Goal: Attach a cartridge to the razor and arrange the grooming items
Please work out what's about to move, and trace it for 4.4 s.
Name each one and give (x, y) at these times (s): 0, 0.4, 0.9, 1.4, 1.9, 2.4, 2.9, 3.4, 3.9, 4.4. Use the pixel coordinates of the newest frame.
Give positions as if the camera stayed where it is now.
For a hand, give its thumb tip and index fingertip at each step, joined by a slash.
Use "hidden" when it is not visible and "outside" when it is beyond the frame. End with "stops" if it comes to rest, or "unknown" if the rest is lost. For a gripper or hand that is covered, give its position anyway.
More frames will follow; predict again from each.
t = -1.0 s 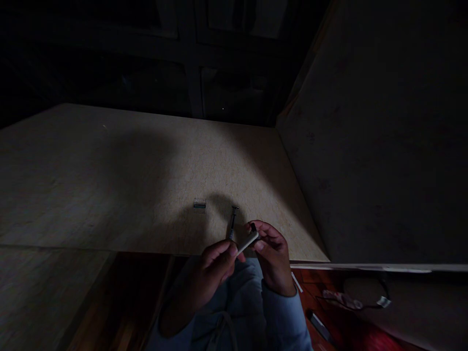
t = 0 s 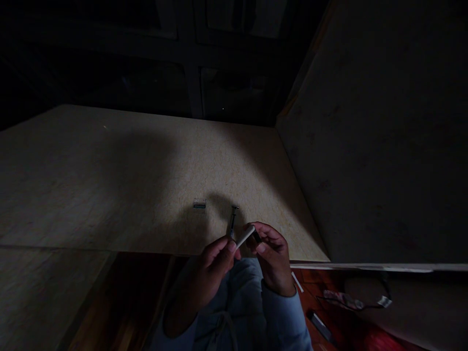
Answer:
white toothbrush: (238, 248) (239, 251) (233, 239) (226, 234) (222, 236) (216, 235) (220, 236) (224, 238) (230, 245) (242, 244)
dark razor cartridge: (256, 237) (253, 230) (250, 233) (243, 236) (241, 235) (238, 241) (236, 250) (240, 255) (250, 245) (257, 243)
right hand: (255, 245)/(253, 226) (251, 242)/(253, 226) (247, 244)/(249, 227) (235, 244)/(243, 228) (236, 244)/(244, 229) (247, 241)/(245, 240) (237, 266)/(237, 240) (239, 275)/(238, 241) (251, 262)/(250, 233) (258, 254)/(255, 229)

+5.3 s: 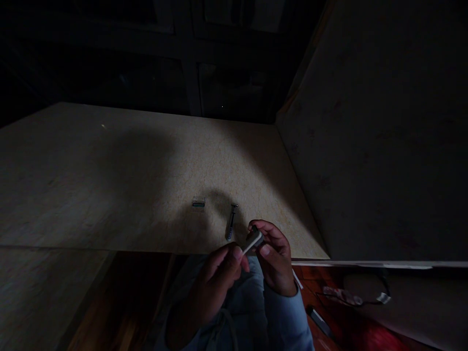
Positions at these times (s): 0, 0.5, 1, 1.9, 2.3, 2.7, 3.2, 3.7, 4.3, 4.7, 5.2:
white toothbrush: (244, 252) (240, 243) (245, 253) (236, 244) (242, 252) (243, 257) (234, 248) (245, 263) (241, 255) (242, 261) (246, 257)
dark razor cartridge: (258, 236) (257, 238) (256, 234) (252, 239) (257, 239) (258, 239) (251, 247) (255, 242) (258, 250) (259, 244) (259, 240)
left hand: (239, 247)/(244, 272) (237, 240)/(239, 262) (241, 249)/(240, 276) (231, 240)/(235, 263) (237, 248)/(238, 273) (237, 252)/(240, 278) (231, 246)/(232, 269) (241, 260)/(240, 285) (237, 254)/(238, 277) (238, 257)/(241, 280) (244, 256)/(245, 280)
right hand: (260, 248)/(255, 225) (258, 248)/(253, 225) (260, 243)/(254, 224) (252, 250)/(250, 226) (255, 248)/(254, 226) (258, 250)/(256, 228) (252, 260)/(249, 233) (257, 255)/(254, 232) (257, 259)/(254, 234) (262, 255)/(257, 232) (265, 252)/(254, 230)

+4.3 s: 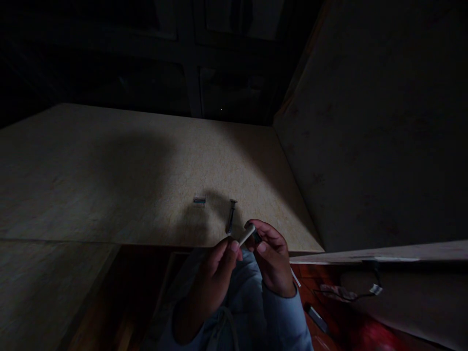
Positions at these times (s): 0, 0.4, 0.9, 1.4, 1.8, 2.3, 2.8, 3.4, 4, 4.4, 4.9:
white toothbrush: (241, 243) (242, 247) (246, 244) (241, 239) (247, 246) (235, 232) (241, 235) (239, 242) (236, 240) (235, 240) (236, 244)
dark razor cartridge: (257, 237) (258, 232) (257, 229) (258, 230) (259, 227) (263, 226) (284, 230) (297, 230) hidden hidden hidden
left hand: (238, 240)/(238, 263) (239, 242)/(241, 266) (244, 242)/(244, 266) (238, 237)/(242, 257) (244, 243)/(246, 264) (236, 231)/(238, 240) (248, 233)/(241, 234) (248, 232)/(239, 232) (246, 231)/(238, 232) (243, 232)/(237, 232) (243, 234)/(238, 233)
right hand: (256, 245)/(253, 224) (260, 241)/(256, 223) (263, 238)/(253, 221) (265, 238)/(253, 220) (266, 236)/(256, 220) (266, 236)/(260, 219) (285, 238)/(280, 223) (296, 236)/(297, 223) (302, 225)/(294, 212) (306, 223)/(298, 213) (308, 224)/(299, 214)

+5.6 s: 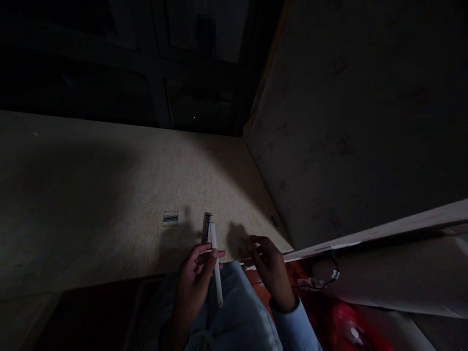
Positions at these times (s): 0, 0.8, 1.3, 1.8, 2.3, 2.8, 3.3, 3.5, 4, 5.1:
white toothbrush: (216, 264) (212, 258) (216, 258) (235, 247) (266, 224) (266, 220) (268, 223) stops
metal razor handle: (207, 228) (207, 228) (207, 228) (207, 228) (207, 228) (207, 228) (207, 228) (207, 228) (208, 227) (253, 221)
left hand: (218, 250)/(214, 248) (213, 253)/(204, 250) (211, 250)/(209, 250) (218, 252)/(215, 251) (219, 253)/(215, 252) (219, 253)/(215, 251) (202, 247)/(199, 244) (206, 244)/(200, 240) (212, 230)/(209, 227) (258, 220)/(251, 207)
right hand: (252, 246)/(247, 240) (211, 272)/(207, 263) (217, 265)/(209, 258) (235, 249)/(231, 244) (269, 228)/(264, 229) (268, 222)/(266, 224) (269, 230)/(264, 229) (247, 241)/(241, 240) (233, 246)/(231, 246) (242, 254)/(236, 254)

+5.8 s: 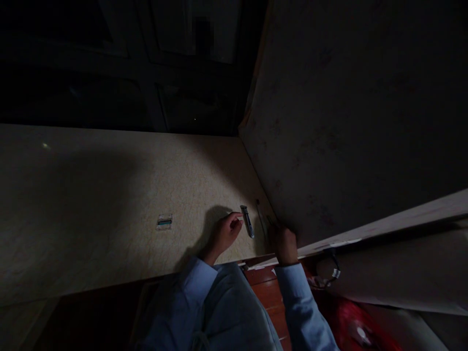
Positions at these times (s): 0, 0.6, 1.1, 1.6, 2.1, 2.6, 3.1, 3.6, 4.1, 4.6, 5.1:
metal razor handle: (248, 221) (248, 221) (248, 221) (248, 221) (248, 221) (248, 221) (248, 221) (248, 221) (248, 221) (246, 217) (226, 231)
razor cartridge with teal strip: (164, 222) (164, 222) (164, 222) (164, 222) (166, 223) (223, 223) (237, 221) (236, 220) (236, 221) (205, 225) (206, 223)
clear plastic cartridge case: (164, 220) (164, 220) (164, 220) (164, 220) (166, 221) (223, 221) (237, 219) (236, 219) (236, 219) (204, 223) (206, 226)
left hand: (242, 222)/(244, 217) (241, 222)/(245, 218) (227, 227)/(231, 224) (167, 230)/(158, 214) (171, 228)/(166, 212) (226, 229)/(224, 210) (240, 226)/(238, 212) (219, 227)/(219, 211) (234, 227)/(239, 212) (203, 232)/(205, 217) (202, 227)/(209, 226)
right hand: (272, 228)/(268, 229) (270, 226)/(268, 225) (275, 226)/(273, 227) (229, 245)/(224, 242) (223, 246)/(218, 246) (225, 252)/(218, 251) (226, 255)/(218, 253) (226, 254)/(218, 251) (247, 233)/(245, 226) (244, 218)/(243, 223) (225, 232)/(226, 230)

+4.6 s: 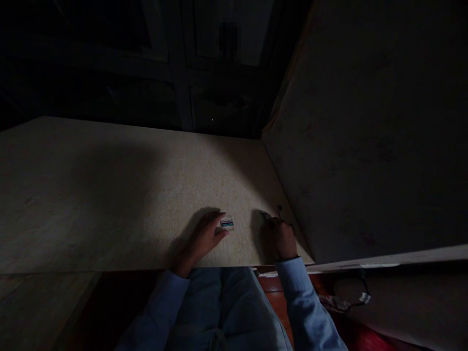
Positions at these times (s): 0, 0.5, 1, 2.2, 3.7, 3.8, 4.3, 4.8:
metal razor handle: (268, 221) (249, 233) (249, 234) (253, 236) (244, 255) (244, 255) (244, 244) (246, 250)
razor cartridge with teal strip: (227, 224) (229, 223) (231, 224) (228, 221) (231, 246) (231, 245) (229, 242) (234, 247)
left hand: (224, 231)/(228, 216) (225, 226)/(231, 225) (228, 225)/(233, 226) (228, 225)/(225, 223) (229, 249)/(229, 244) (227, 247)/(227, 243) (225, 247)/(228, 231) (231, 254)/(234, 234)
right hand: (267, 222)/(264, 227) (248, 233)/(248, 232) (248, 234)/(248, 232) (250, 235)/(248, 233) (229, 254)/(226, 254) (229, 254)/(225, 254) (245, 248)/(235, 241) (244, 256)/(237, 246)

